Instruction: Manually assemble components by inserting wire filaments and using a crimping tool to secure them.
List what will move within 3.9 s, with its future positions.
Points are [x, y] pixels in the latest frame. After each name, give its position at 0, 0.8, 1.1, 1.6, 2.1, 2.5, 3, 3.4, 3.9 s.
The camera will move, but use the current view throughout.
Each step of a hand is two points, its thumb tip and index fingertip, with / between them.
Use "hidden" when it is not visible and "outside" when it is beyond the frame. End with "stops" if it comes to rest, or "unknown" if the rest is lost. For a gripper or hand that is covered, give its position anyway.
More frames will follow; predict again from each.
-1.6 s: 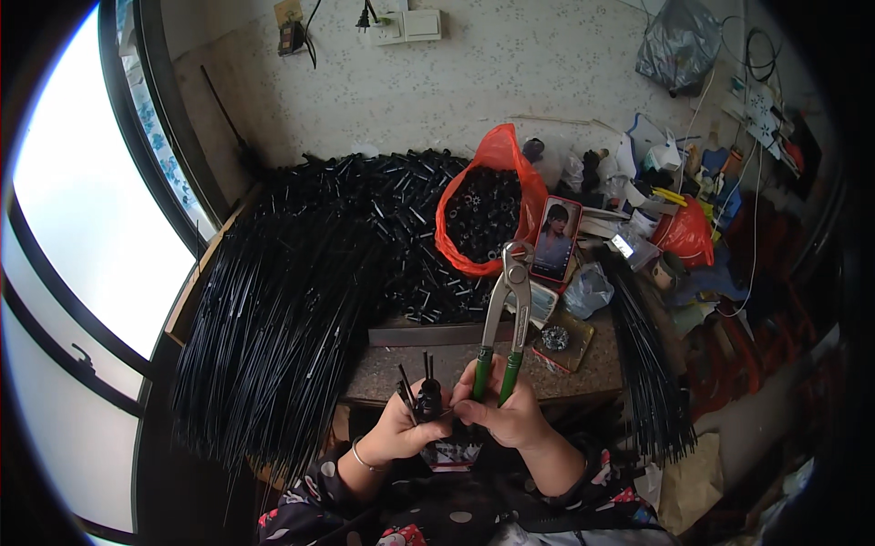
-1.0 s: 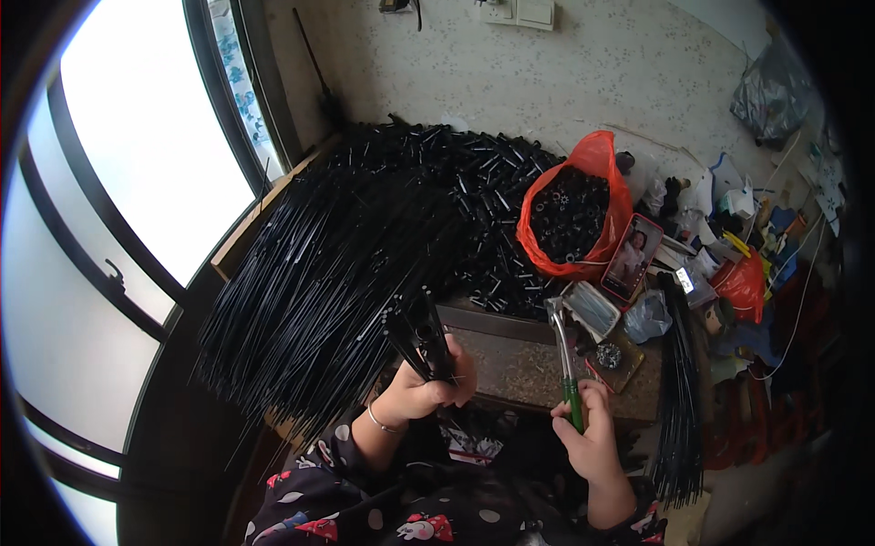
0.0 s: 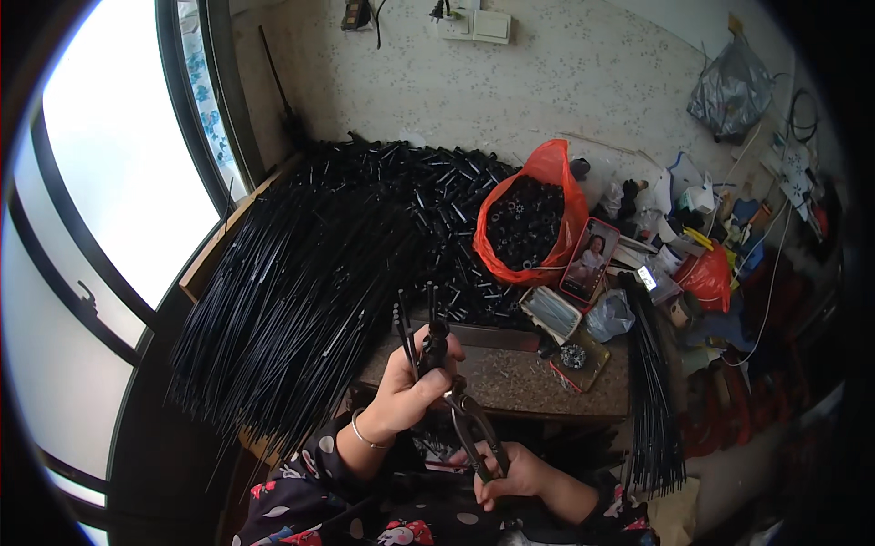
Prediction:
green-handled metal pincers: [473, 430] [485, 435] [501, 397] [481, 428] [584, 333] [553, 347] [604, 324] [595, 356] [568, 355]
bundle of black umbrella ribs with runner: [428, 344] [443, 358] [426, 357] [440, 358] [416, 356] [435, 357] [496, 377] [494, 391] [486, 397]
left hand: [449, 378]/[454, 354] [474, 432]/[467, 369] [472, 421]/[458, 356] [487, 401]/[460, 378] [475, 388]/[457, 346] [483, 390]/[470, 355] [527, 412]/[523, 363] [534, 429]/[524, 366] [518, 438]/[521, 364]
right hand: [488, 475]/[477, 459] [502, 480]/[486, 490] [518, 421]/[527, 396] [486, 469]/[467, 452] [568, 365]/[572, 360] [572, 365]/[572, 353] [547, 370]/[557, 366] [515, 412]/[529, 397] [497, 416]/[519, 390]

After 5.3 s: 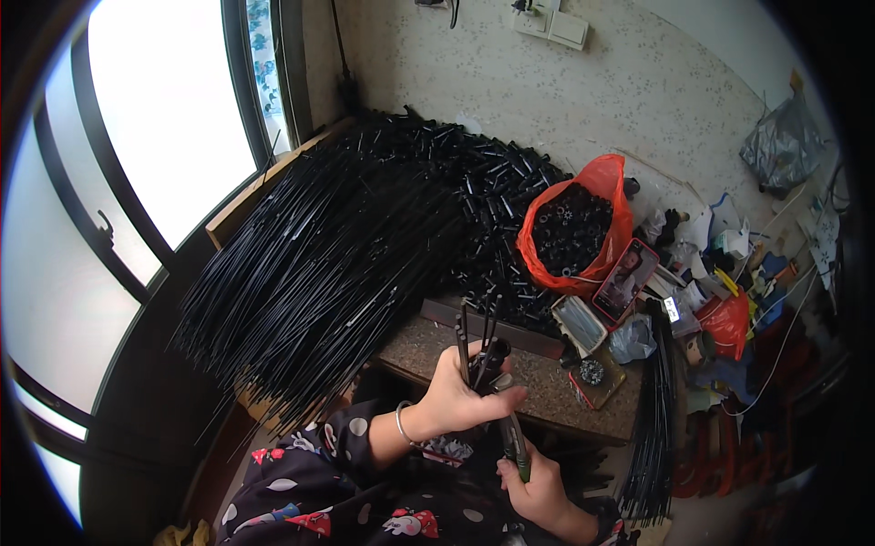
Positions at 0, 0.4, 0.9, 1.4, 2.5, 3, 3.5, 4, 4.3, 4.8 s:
green-handled metal pincers: [511, 429] [544, 393] [560, 385] stops
bundle of black umbrella ribs with runner: [483, 360] [436, 363] [511, 399] [510, 429] [561, 392] [517, 402] [498, 438] [528, 413] [521, 413] [505, 446]
black plastic notched cap: hidden hidden hidden hidden hidden [539, 377] [520, 424] [547, 396] [533, 401] [514, 433]
left hand: [521, 393]/[502, 375] [475, 387]/[455, 378] [365, 333]/[382, 349] [481, 435]/[467, 435] [524, 290]/[529, 284] [528, 371]/[539, 359] [511, 418]/[526, 414] [526, 398]/[531, 390] [530, 421]/[531, 390] [501, 431]/[529, 436]
right hand: [504, 460]/[508, 432] [544, 418]/[563, 413] [656, 450]/[661, 383] [584, 425]/[574, 416] [598, 373]/[595, 367] [543, 394]/[540, 385] [529, 422]/[525, 398] [551, 405]/[553, 383] [538, 410]/[547, 395] [504, 451]/[536, 374]

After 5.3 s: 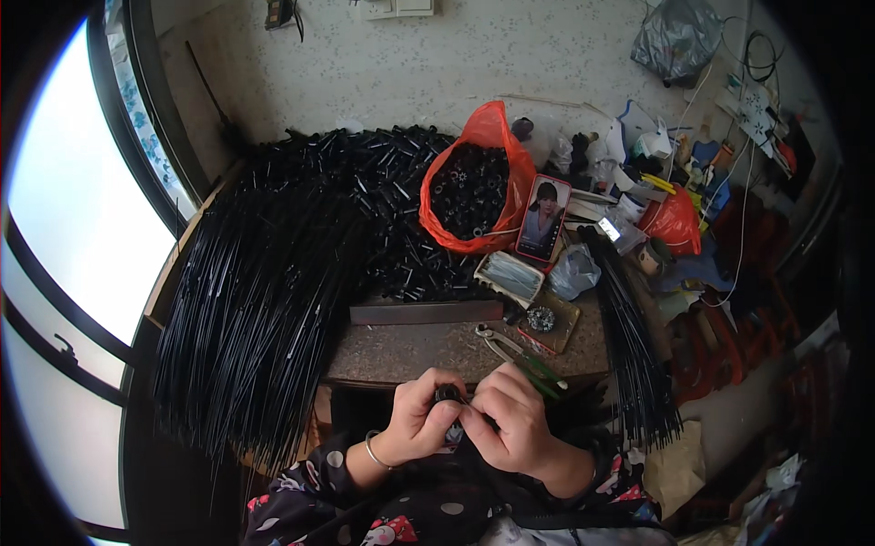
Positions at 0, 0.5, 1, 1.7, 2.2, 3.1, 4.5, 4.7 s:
green-handled metal pincers: [511, 354] [496, 367] [454, 384] [439, 417] [459, 415] [457, 418] [593, 327] [600, 381]
bundle of black umbrella ribs with runner: [446, 408] [424, 398] [376, 378] [376, 378] [395, 374] [414, 381] [466, 391] [468, 404]
black plastic notched cap: [447, 396] [425, 388] [378, 368] [369, 362] [393, 362] [412, 367] [467, 381] [470, 394]
left hand: [452, 399]/[452, 389] [440, 389]/[454, 383] [364, 341]/[399, 331] [391, 358]/[403, 343] [440, 402]/[427, 346] [451, 374]/[441, 348] [510, 403]/[495, 339] [519, 421]/[494, 340]
right hand: [462, 414]/[471, 406] [503, 409]/[505, 395] [496, 429]/[505, 414] [466, 460]/[455, 452] [484, 464]/[471, 466] [457, 458]/[451, 457] [507, 368]/[528, 352] [488, 402]/[517, 384]

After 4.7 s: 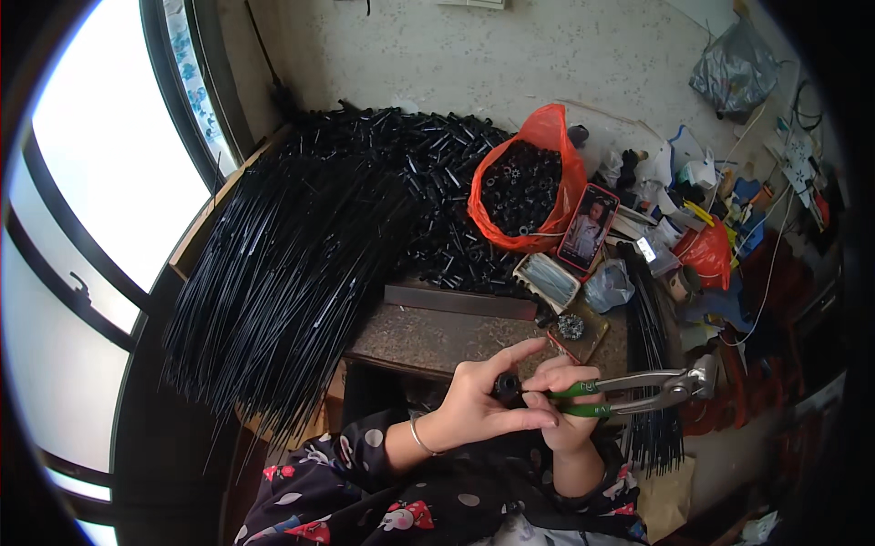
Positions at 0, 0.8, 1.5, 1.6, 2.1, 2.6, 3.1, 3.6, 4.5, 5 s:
green-handled metal pincers: [634, 392] [607, 395] [483, 402] [485, 401] [496, 402] [493, 395] [514, 352] [525, 351] stops
bundle of black umbrella ribs with runner: [503, 396] [491, 391] [432, 356] [434, 359] [447, 363] [435, 361] [392, 347] [645, 282] [647, 346] hidden
black plastic notched cap: [507, 386] [494, 383] [432, 344] [432, 347] [448, 351] [434, 351] [392, 337] [620, 138] hidden hidden
left hand: [549, 421]/[539, 336] [537, 419]/[517, 329] [475, 386]/[474, 317] [481, 379]/[477, 331] [487, 365]/[477, 339] [481, 359]/[473, 320] [416, 352]/[432, 308] [539, 314]/[542, 279] [464, 309]/[462, 292] [463, 300]/[461, 285]
right hand: [524, 397]/[555, 384] [507, 397]/[527, 385] [494, 441]/[486, 424] [496, 442]/[481, 414] [504, 434]/[500, 416] [496, 423]/[494, 392] [521, 378]/[542, 357] [636, 370]/[656, 340] [662, 361]/[666, 349] [671, 372]/[682, 355]

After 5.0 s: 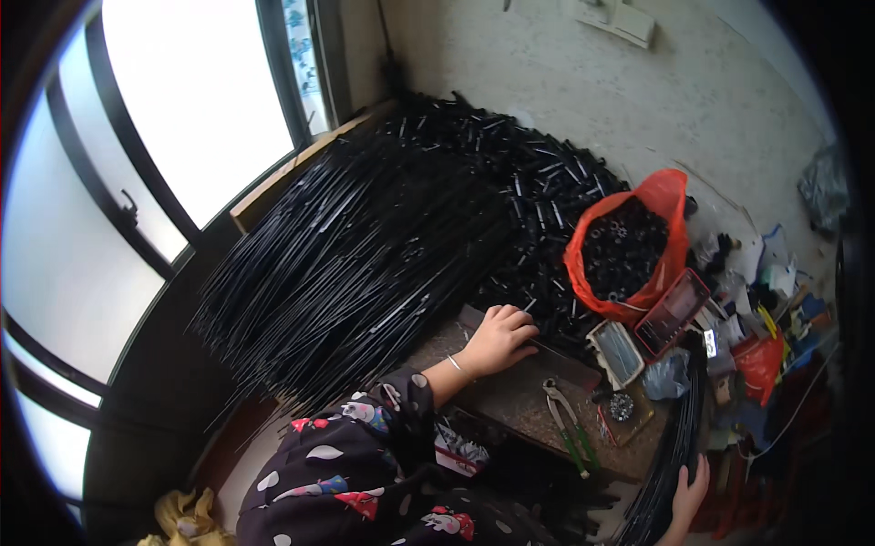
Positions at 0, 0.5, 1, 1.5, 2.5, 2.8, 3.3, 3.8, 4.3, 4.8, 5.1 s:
bunch of loose black umbrella ribs: hidden hidden hidden [355, 265] [538, 199] [555, 283] [557, 324] [588, 314] [537, 322] [530, 429] [528, 396]
left hand: [527, 346]/[531, 330] [355, 270]/[351, 266] [365, 274]/[349, 266] [346, 276]/[343, 279] [550, 226]/[545, 224] [572, 312]/[562, 304] [545, 357]/[540, 339] [367, 249]/[355, 251] [554, 317]/[563, 326] [501, 468]/[502, 460] [511, 436]/[523, 422]
right hand: [687, 471]/[702, 457] [622, 472]/[635, 444] [558, 423]/[555, 409] [559, 429]/[557, 415] [575, 435]/[573, 423] [537, 434]/[555, 411] [541, 432]/[533, 418] [559, 425]/[551, 416] [526, 420]/[542, 394] [571, 377]/[525, 381] [612, 327]/[596, 319]

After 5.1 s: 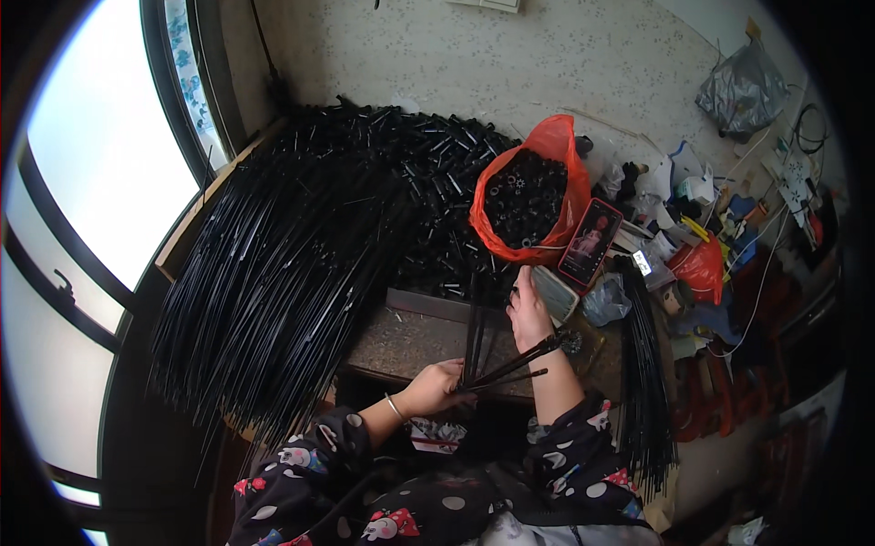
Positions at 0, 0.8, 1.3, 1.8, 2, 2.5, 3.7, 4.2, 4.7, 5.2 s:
bunch of loose black umbrella ribs: [473, 358] [462, 344] [461, 339] [466, 327] [473, 323] [474, 316] [461, 331] [463, 333] [468, 320] [460, 313]
left hand: [470, 400]/[477, 384] [463, 414]/[484, 400] [469, 402]/[485, 381] [482, 400]/[491, 383] [494, 398]/[508, 385] [491, 392]/[505, 379] [467, 408]/[487, 387] [468, 402]/[487, 378] [494, 397]/[508, 385] [491, 363]/[502, 349]
right hand: [530, 271]/[515, 270] [510, 297]/[510, 277] [468, 392]/[459, 375] [484, 394]/[466, 360] [530, 296]/[519, 288] [537, 308]/[541, 301] [531, 301]/[538, 292] [469, 387]/[468, 354] [539, 290]/[539, 284] [535, 300]/[533, 296]

